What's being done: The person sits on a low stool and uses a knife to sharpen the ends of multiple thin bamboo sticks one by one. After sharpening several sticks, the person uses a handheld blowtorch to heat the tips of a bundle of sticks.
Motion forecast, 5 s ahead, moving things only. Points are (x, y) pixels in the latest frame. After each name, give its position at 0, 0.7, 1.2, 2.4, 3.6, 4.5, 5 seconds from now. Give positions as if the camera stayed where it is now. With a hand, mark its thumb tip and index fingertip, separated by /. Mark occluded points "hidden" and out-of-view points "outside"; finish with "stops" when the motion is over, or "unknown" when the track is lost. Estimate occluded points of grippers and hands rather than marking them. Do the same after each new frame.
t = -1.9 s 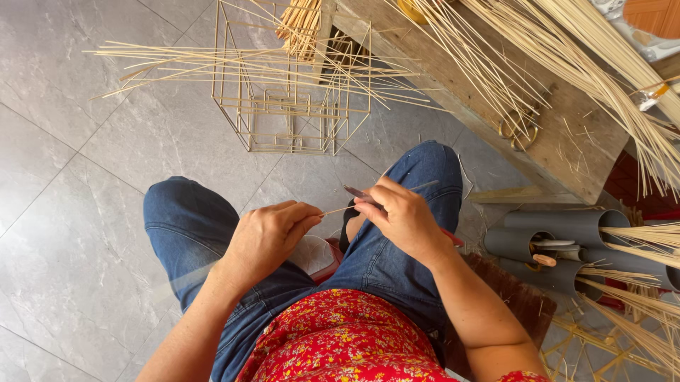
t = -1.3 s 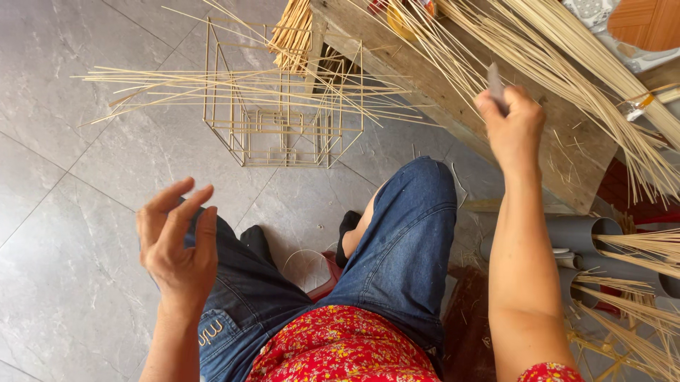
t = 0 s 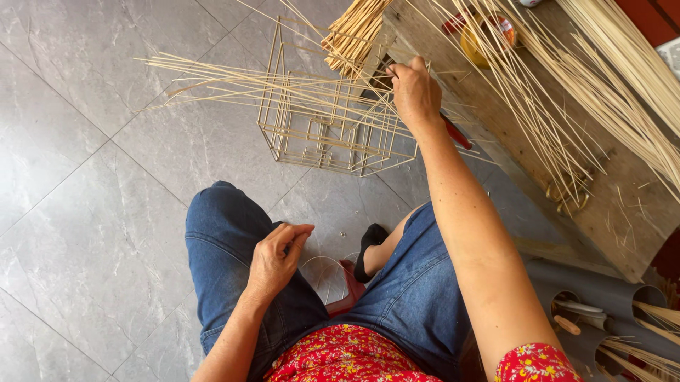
knife with black and red handle: (430, 110) (451, 122) (451, 131) (660, 211) (392, 296) (395, 274) (483, 243)
thin bamboo stick: hidden hidden hidden (493, 126) (373, 131) (363, 240) (337, 261)
left hand: (306, 235)/(309, 226) (307, 232)/(311, 224) (340, 132)/(346, 90) (374, 122)/(373, 72) (319, 220)/(340, 201) (316, 274)/(325, 267) (295, 285)/(303, 282)
right hand: (390, 77)/(389, 67) (411, 82)/(413, 82) (409, 88)/(412, 89) (622, 201)/(628, 198) (381, 255)/(362, 253) (378, 244)/(368, 230) (492, 202)/(486, 191)

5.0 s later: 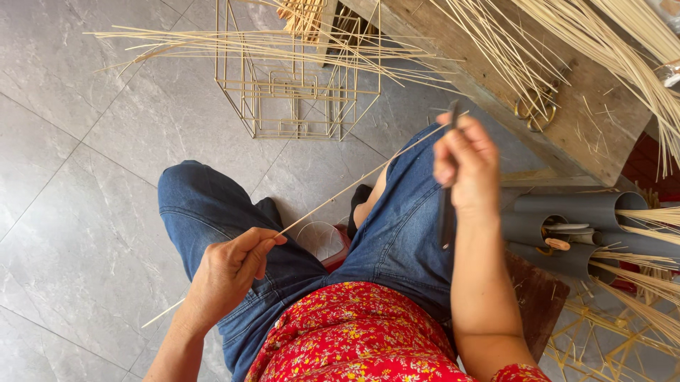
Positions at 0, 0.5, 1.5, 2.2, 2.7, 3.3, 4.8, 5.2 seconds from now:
knife with black and red handle: (449, 175) (373, 225) (353, 225) (464, 163) (371, 229) (384, 213) (354, 240) (350, 235)
thin bamboo stick: (308, 214) (299, 213) (297, 211) (287, 228) (309, 207) (309, 214) (310, 143) (331, 184)
left hand: (270, 243)/(280, 240) (271, 239)/(279, 233) (278, 234)/(288, 231) (259, 248)/(271, 250) (284, 230)/(296, 230) (291, 234)/(303, 235) (320, 112)/(330, 122) (336, 134)/(345, 123)
right hand: (452, 132)/(445, 123) (356, 205)/(342, 176) (331, 213)/(318, 185) (473, 114)/(469, 101) (350, 203)/(348, 172) (373, 184)/(375, 155) (334, 233)/(318, 212) (326, 218)/(310, 198)

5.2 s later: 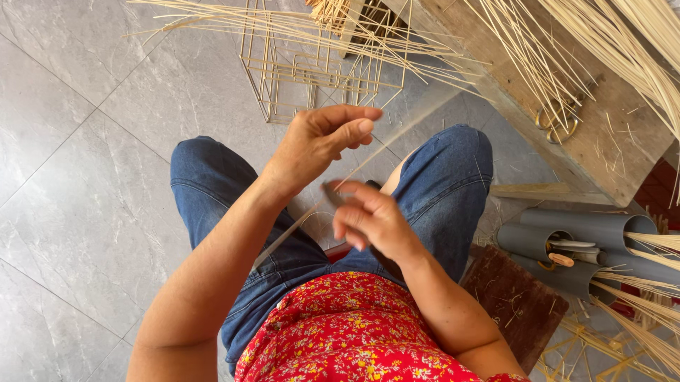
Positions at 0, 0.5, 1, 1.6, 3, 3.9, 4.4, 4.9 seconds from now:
knife with black and red handle: (363, 229) (371, 211) (448, 167) (414, 185) (400, 198) (380, 209) (441, 172) (463, 143)
thin bamboo stick: (351, 175) (430, 104) (412, 137) (478, 91) (458, 105) (406, 127) (402, 146) (456, 100)
left hand: (363, 125)/(371, 115) (326, 195)/(337, 200) (300, 215)/(312, 222) (309, 192)/(321, 190) (307, 204)/(317, 205) (310, 212)/(321, 215) (272, 219)/(285, 224) (279, 165)/(275, 133)
right hand: (341, 210)/(326, 187) (353, 182)/(350, 164) (452, 118)/(448, 105) (400, 149)/(392, 132) (383, 163)/(375, 152) (360, 179)/(354, 173) (444, 128)/(437, 121) (481, 95)/(472, 96)

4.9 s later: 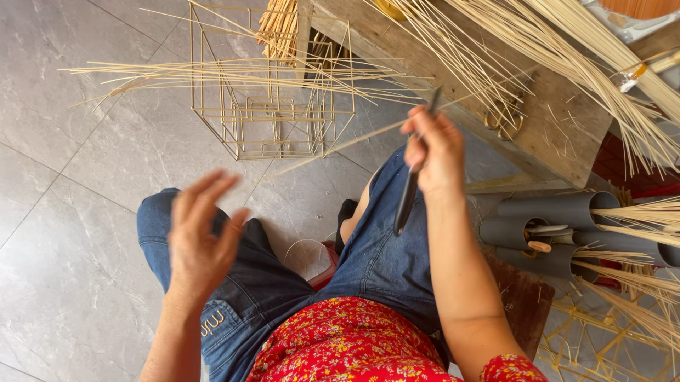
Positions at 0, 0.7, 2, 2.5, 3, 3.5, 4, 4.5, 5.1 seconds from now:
knife with black and red handle: (416, 161) (429, 91) (352, 101) (343, 109) (318, 168) (344, 188) (345, 199) (403, 155) (356, 186)
thin bamboo stick: (402, 123) (429, 43) hidden hidden hidden hidden hidden hidden hidden
thin bamboo stick: hidden hidden (305, 77) (295, 93) (288, 128) (284, 152) (290, 212) (229, 191) (327, 161)
left hand: (240, 214)/(231, 185) (253, 214)/(259, 205) (271, 213)/(276, 205) (249, 206)/(247, 192) (255, 198)/(254, 184) (244, 228)/(255, 221) (266, 247)/(280, 254) (222, 204)/(238, 205) (258, 234)/(267, 234)
right hand: (423, 116)/(416, 117) (448, 26)/(438, 30) (301, 73)/(304, 72) (292, 97)/(297, 95) (275, 172)/(270, 163) (320, 183)/(307, 162) (323, 182)/(309, 164) (397, 126)/(384, 101) (344, 162)/(331, 147)

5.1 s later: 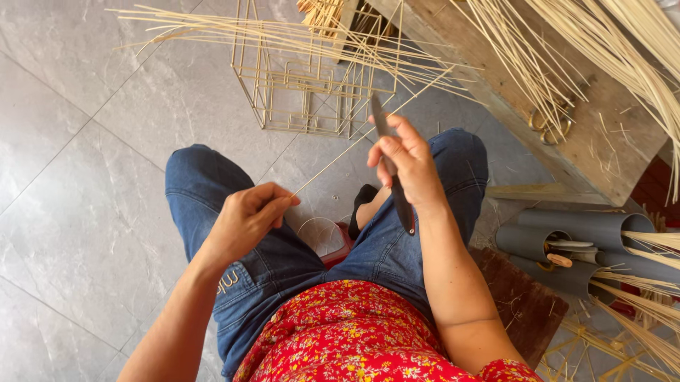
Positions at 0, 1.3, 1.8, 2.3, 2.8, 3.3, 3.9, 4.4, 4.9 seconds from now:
knife with black and red handle: (392, 164) (418, 163) (440, 156) (408, 169) (412, 161) (432, 156) (337, 203) (417, 158) (344, 207)
thin bamboo stick: (367, 135) (352, 159) (363, 162) (341, 150) (343, 154) (335, 153) (307, 165) (295, 179) (316, 160)
left hand: (287, 199)/(295, 201) (269, 213)/(278, 220) (268, 218)/(275, 223) (250, 217)/(259, 222) (250, 220)/(261, 226) (246, 220)/(256, 225) (273, 196)/(274, 186) (253, 208)/(253, 197) (283, 187)/(282, 179)
right hand: (383, 138)/(372, 122) (413, 136)/(402, 116) (446, 124)/(440, 105) (407, 141)/(410, 105) (415, 130)/(433, 93) (441, 124)/(461, 90) (321, 183)/(311, 152) (416, 129)/(410, 107) (328, 192)/(317, 162)

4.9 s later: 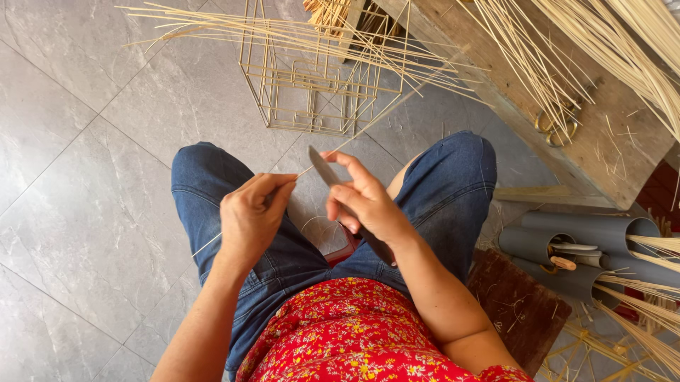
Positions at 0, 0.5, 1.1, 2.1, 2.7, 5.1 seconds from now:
knife with black and red handle: (352, 206) (439, 164) (347, 223) (371, 189) (431, 158) (468, 68)
thin bamboo stick: (324, 158) (328, 168) (258, 139) (328, 165) (314, 178) (465, 23)
left hand: (291, 184)/(291, 176) (279, 194)/(281, 189) (272, 148)/(274, 140) (294, 191)/(300, 182) (279, 199)/(284, 199) (449, 336)/(476, 327)
right hand: (336, 191)/(325, 160) (440, 134)/(435, 115) (333, 210)/(316, 175) (362, 166)/(353, 131) (438, 123)/(436, 103) (469, 31)/(461, 22)

